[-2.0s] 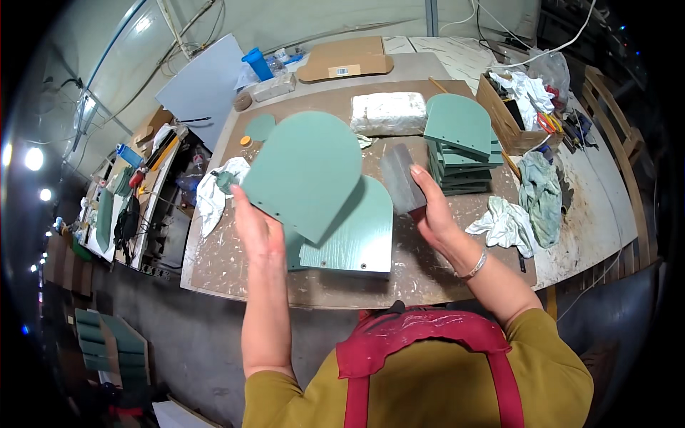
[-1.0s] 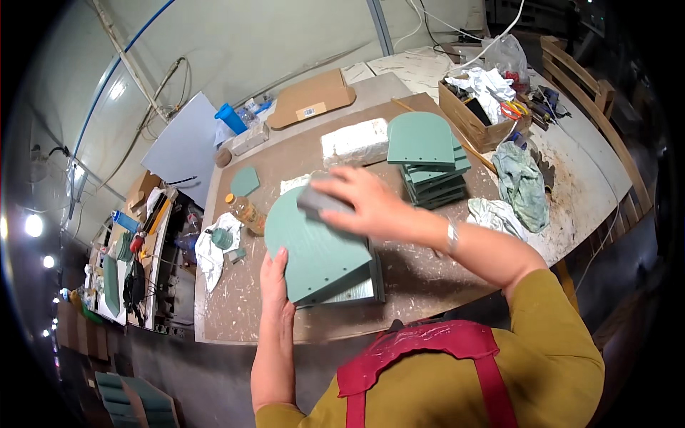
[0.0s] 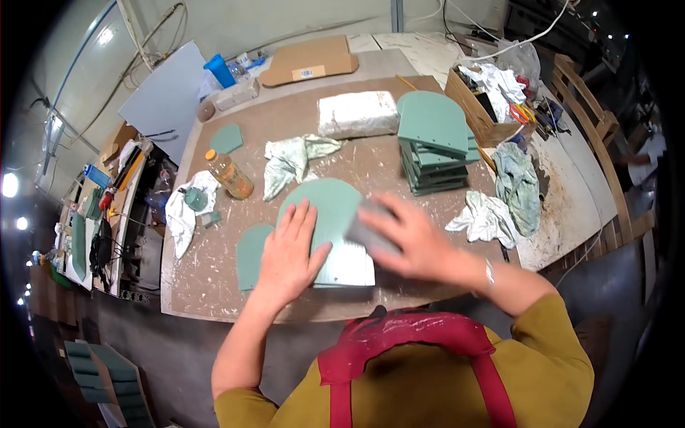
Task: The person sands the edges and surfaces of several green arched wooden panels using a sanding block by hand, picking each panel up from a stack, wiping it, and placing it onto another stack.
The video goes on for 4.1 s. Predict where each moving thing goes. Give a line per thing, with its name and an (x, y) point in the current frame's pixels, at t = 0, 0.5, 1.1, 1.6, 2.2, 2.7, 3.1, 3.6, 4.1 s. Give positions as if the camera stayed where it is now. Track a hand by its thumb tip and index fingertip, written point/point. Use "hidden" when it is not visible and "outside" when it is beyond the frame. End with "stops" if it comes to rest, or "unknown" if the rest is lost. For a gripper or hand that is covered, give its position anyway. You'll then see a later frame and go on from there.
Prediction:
gray sanding block: (372, 228) (287, 194) (272, 216) (342, 162) (452, 233) (453, 254) (387, 234) (356, 197) (404, 207)
green arched wooden panel: (326, 233) (321, 236) (323, 240) (324, 234) (326, 148) (434, 117) stops
green arched wooden panel: (364, 241) (364, 241) (364, 241) (364, 241) (364, 241) (364, 241) (354, 232) (354, 232) (370, 225)
left hand: (324, 247)/(310, 210) (370, 283)/(367, 248) (375, 281)/(368, 250) (311, 264)/(297, 237) (278, 128)/(289, 139) (383, 109)/(369, 105) (338, 178)/(327, 188) (334, 177)/(322, 192) (333, 192)/(328, 171)
right hand: (372, 252)/(365, 214) (287, 205)/(294, 190) (280, 223)/(262, 212) (345, 173)/(341, 143) (455, 229)/(448, 212) (455, 254)/(451, 235) (385, 259)/(376, 225) (357, 222)/(350, 186) (405, 212)/(403, 187)

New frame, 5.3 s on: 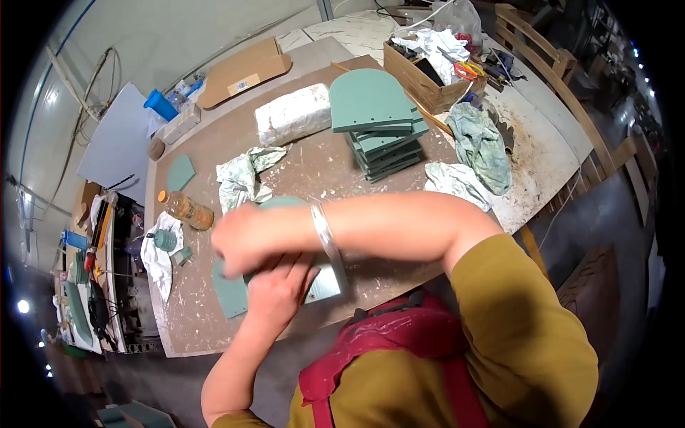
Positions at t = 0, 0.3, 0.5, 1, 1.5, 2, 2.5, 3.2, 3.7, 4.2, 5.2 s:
gray sanding block: (259, 249) (233, 262) (248, 313) (243, 264) (286, 176) (274, 194) (273, 194) (315, 192) (335, 264) (325, 227) (245, 278)
green arched wooden panel: (296, 251) (307, 254) (291, 245) (302, 259) (281, 263) (220, 232) (229, 223) (267, 247) (292, 248) (297, 246) (289, 252)
left hand: (317, 273)/(312, 245) (352, 292)/(330, 247) (346, 297)/(335, 258) (353, 290)/(345, 255) (322, 288)/(304, 262) (196, 257)/(201, 239) (221, 241)/(229, 222) (252, 269)/(249, 253) (282, 238)/(268, 213) (285, 240)/(272, 212) (344, 295)/(332, 259)
right hand: (237, 243)/(245, 233) (245, 273)/(248, 259) (258, 317)/(249, 302) (256, 272)/(249, 257) (287, 185)/(275, 159) (285, 212)/(273, 170) (285, 223)/(265, 172) (315, 196)/(306, 166) (350, 289)/(319, 254) (336, 252)/(317, 215) (256, 286)/(250, 271)

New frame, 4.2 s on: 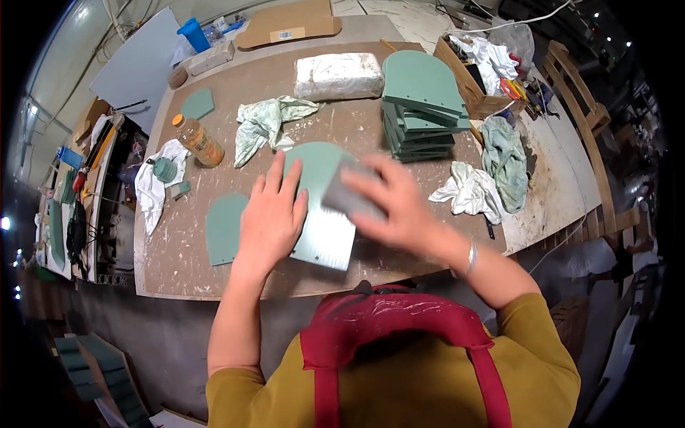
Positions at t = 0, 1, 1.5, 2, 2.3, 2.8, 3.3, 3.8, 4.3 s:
gray sanding block: (351, 190) (242, 230) (248, 137) (423, 195) (418, 211) (471, 114) (484, 114) (490, 197) (470, 265)
green arched wooden panel: (315, 204) (306, 208) (304, 202) (209, 210) (231, 226) (416, 81) (421, 72) (431, 191) (444, 229)
left hand: (300, 196)/(293, 163) (351, 266)/(349, 226) (343, 259)/(343, 226) (208, 237)/(201, 216) (250, 257)/(249, 236) (381, 82)/(365, 97) (393, 46)/(395, 60) (417, 146)/(405, 135) (426, 193)/(428, 199)
right hand: (355, 219)/(347, 175) (260, 239)/(254, 221) (261, 157)/(250, 129) (421, 200)/(425, 177) (415, 221)/(420, 197) (480, 112)/(464, 104) (497, 118)/(475, 104) (506, 191)/(474, 175) (467, 242)/(448, 234)

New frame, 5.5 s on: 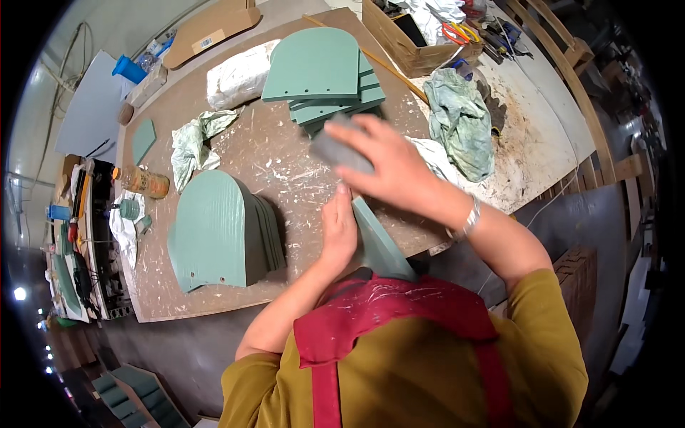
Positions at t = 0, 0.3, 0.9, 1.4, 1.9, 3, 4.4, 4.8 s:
gray sanding block: (342, 148) (391, 216) (358, 187) stops
green arched wooden panel: (378, 242) (356, 235) (353, 237) (349, 246) (350, 250) (356, 243) stops
small black blade: (446, 206) (446, 206) (446, 206) (446, 206) (471, 211) (342, 211) (342, 208) (337, 205)
left hand: (335, 187)/(358, 205) (311, 181)/(338, 208) (307, 176)/(334, 206) (308, 184)/(332, 213) (315, 184)/(340, 216) (325, 175)/(345, 202) (329, 169)/(349, 195) (329, 171)/(348, 197)
right hand: (347, 173)/(335, 127) (404, 251)/(370, 213) (370, 198)/(366, 172) (453, 214)/(457, 207) (466, 213)/(475, 211) (364, 214)/(367, 207) (370, 213)/(368, 208) (371, 211)/(370, 207)

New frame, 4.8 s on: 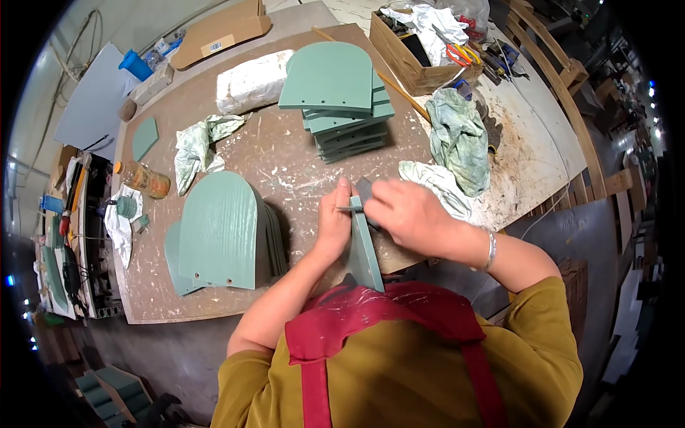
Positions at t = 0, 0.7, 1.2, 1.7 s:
small black blade: (354, 209) (393, 198) (390, 203) hidden
left hand: (339, 179)/(356, 206) (356, 221)/(360, 200) (357, 236)/(358, 208) (351, 207)/(363, 204)
right hand: (381, 218)/(381, 214) (390, 210)/(392, 210) (385, 216)/(385, 212) (387, 247)/(385, 243)

